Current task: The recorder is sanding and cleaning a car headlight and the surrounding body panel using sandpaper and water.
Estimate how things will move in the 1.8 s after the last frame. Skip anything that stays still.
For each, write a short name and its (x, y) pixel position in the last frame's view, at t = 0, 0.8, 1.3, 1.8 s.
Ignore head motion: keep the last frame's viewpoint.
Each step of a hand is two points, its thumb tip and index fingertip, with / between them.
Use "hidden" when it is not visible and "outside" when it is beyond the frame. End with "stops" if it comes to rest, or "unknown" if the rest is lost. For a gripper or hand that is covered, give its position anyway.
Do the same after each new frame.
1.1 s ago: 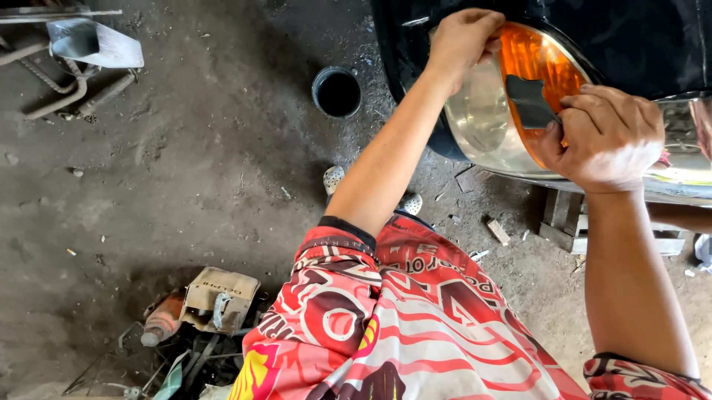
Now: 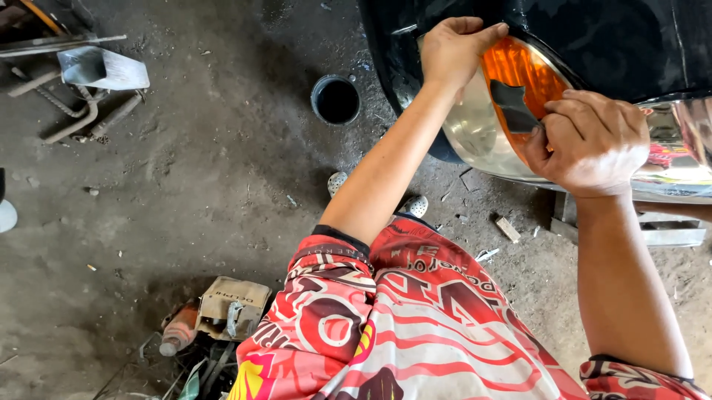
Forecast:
left hand: (504, 27)/(482, 24) (469, 23)/(474, 26) (490, 16)/(490, 19) (503, 18)/(492, 20)

